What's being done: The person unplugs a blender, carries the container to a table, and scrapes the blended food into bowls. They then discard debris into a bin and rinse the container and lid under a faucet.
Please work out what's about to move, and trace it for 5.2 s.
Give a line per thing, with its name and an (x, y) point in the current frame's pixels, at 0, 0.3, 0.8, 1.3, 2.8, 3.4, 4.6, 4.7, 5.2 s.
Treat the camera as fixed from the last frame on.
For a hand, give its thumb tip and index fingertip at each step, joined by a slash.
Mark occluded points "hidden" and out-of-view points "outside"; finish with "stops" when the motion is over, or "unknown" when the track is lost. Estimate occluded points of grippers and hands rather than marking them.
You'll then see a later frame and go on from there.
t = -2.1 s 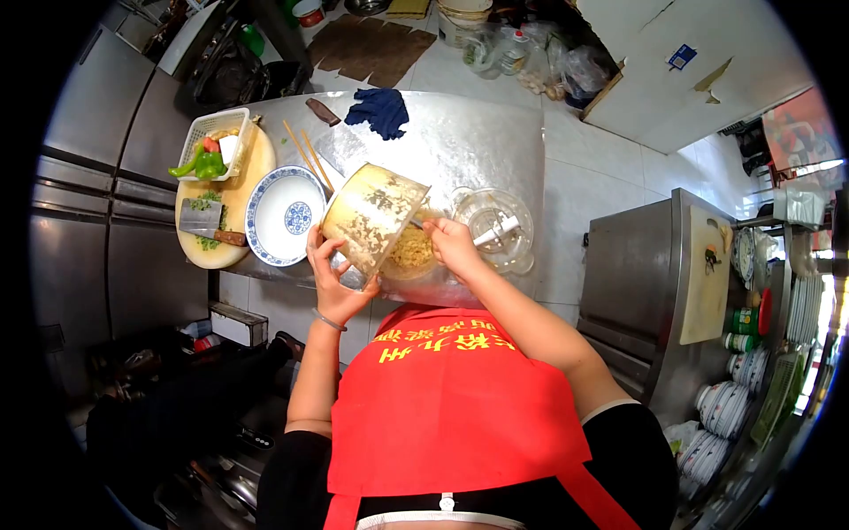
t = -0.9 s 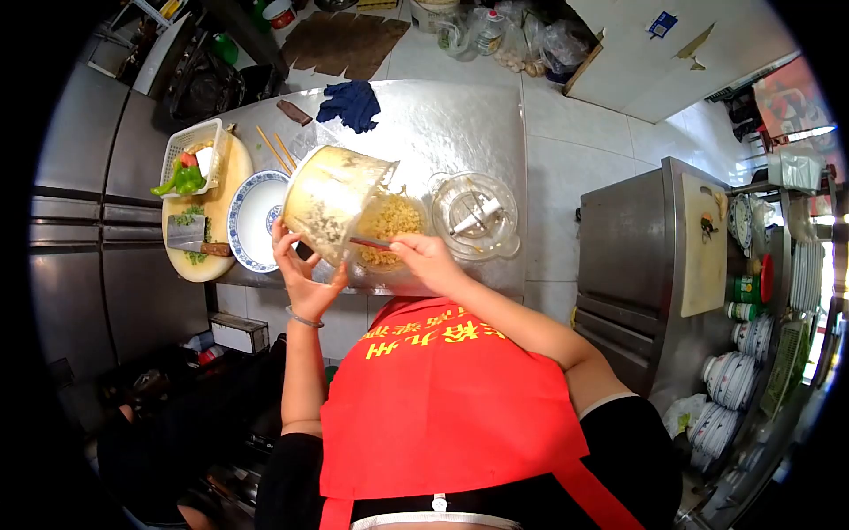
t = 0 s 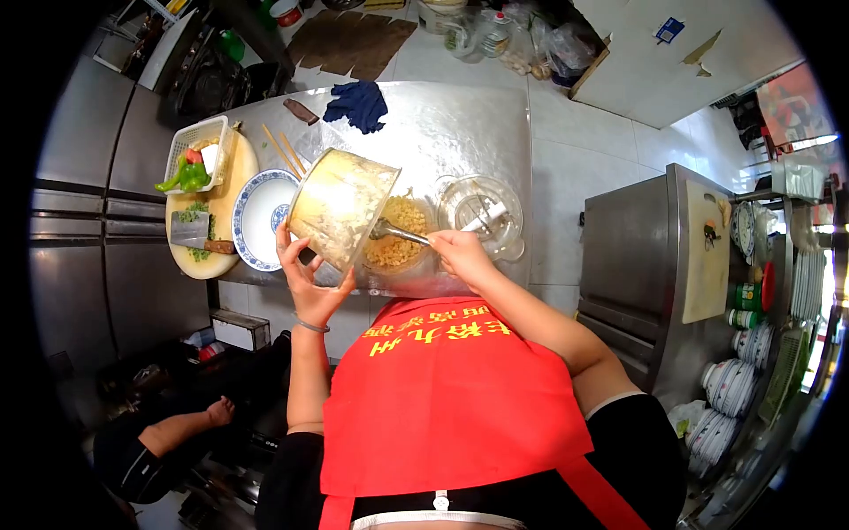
clear blender container: (341, 209) (330, 205) (322, 222) (271, 248) (479, 204) (621, 110) outside outside (273, 8)
metal spoon: (397, 232) (383, 234) (347, 250) (309, 263) (491, 235) (624, 134) outside outside (283, 2)
small pale scrap of debris: hidden hidden hidden (413, 191) (633, 199) (715, 176) hidden hidden (222, 5)
left hand: (353, 266)/(306, 236) (346, 261)/(295, 234) (313, 276)/(286, 246) (264, 305)/(252, 275) (459, 252)/(453, 224) (616, 118)/(611, 116) outside outside (277, 5)/(274, 18)
right hand: (429, 234)/(422, 239) (416, 237)/(413, 235) (376, 254)/(372, 236) (410, 194)/(410, 183) (641, 202)/(646, 201) (718, 164)/(721, 165) outside outside outside

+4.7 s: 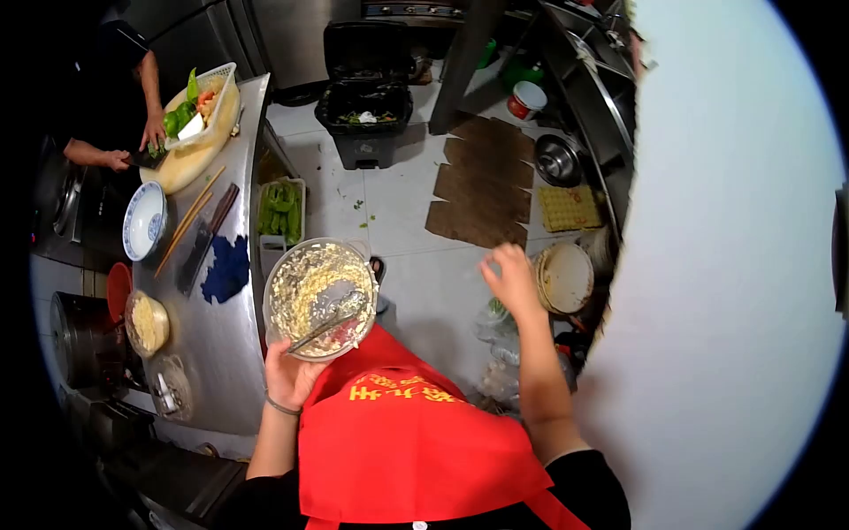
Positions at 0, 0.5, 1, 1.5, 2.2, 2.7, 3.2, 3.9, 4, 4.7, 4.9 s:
clear blender container: (321, 299) (322, 109) (420, 52) (547, 39) (625, 81) (644, 103) (655, 110) (654, 109) (653, 109) (648, 108) (644, 105)
metal spoon: (326, 326) (325, 119) (425, 56) (546, 40) (621, 79) (638, 98) (649, 105) (647, 104) (647, 105) (642, 103) (638, 100)
left hand: (289, 332)/(313, 312) (290, 122)/(303, 122) (405, 45)/(406, 55) (529, 20)/(534, 31) (614, 67)/(616, 77) (637, 90)/(630, 96) (648, 98)/(639, 100) (648, 99)/(637, 102) (647, 99)/(636, 102) (642, 98)/(632, 99) (638, 97)/(628, 96)
right hand: (487, 263)/(492, 261) (386, 40)/(390, 30) (416, 36)/(412, 36) (603, 85)/(606, 90) (673, 92)/(682, 103) (669, 101)/(667, 98) (673, 112)/(670, 113) (666, 129)/(662, 133) (660, 133)/(658, 136) (669, 128)/(664, 128) (669, 131)/(663, 129)

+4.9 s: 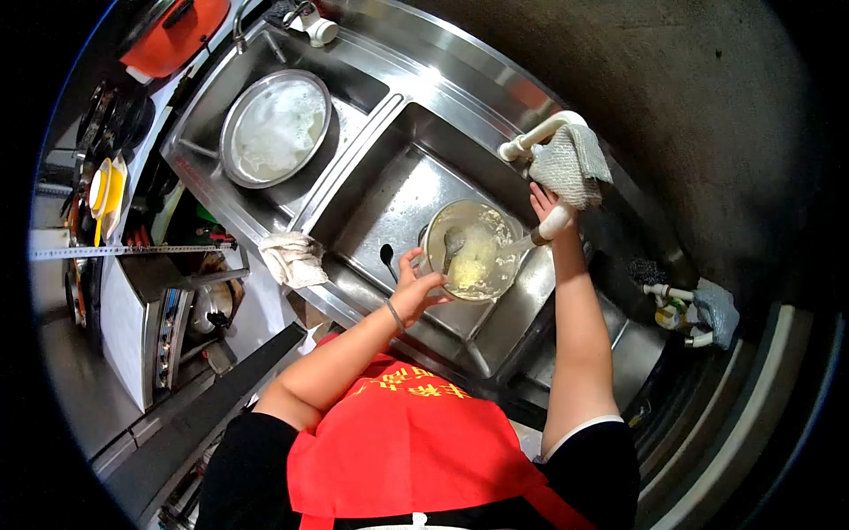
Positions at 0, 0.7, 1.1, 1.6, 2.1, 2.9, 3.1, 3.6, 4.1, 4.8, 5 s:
clear blender container: (472, 250) (490, 247) (493, 252) (484, 250) (472, 251) (475, 266) (460, 284) (278, 360) (247, 433) outside outside
metal spoon: (450, 250) (463, 247) (466, 260) (459, 256) (448, 261) (339, 328) (316, 342) (269, 371) (260, 447) outside outside
left hand: (443, 277)/(422, 249) (456, 278)/(433, 237) (454, 278)/(431, 242) (452, 280)/(432, 247) (444, 280)/(422, 248) (453, 288)/(432, 253) (434, 306)/(416, 267) (265, 390)/(250, 349) (272, 466)/(256, 447) outside outside
right hand: (570, 185)/(552, 172) (573, 177)/(558, 166) (555, 180)/(545, 167) (535, 181)/(532, 180) (558, 169)/(547, 171) (581, 148)/(576, 127) (586, 199)/(575, 181) (295, 378)/(280, 379) (280, 488)/(269, 487) outside outside

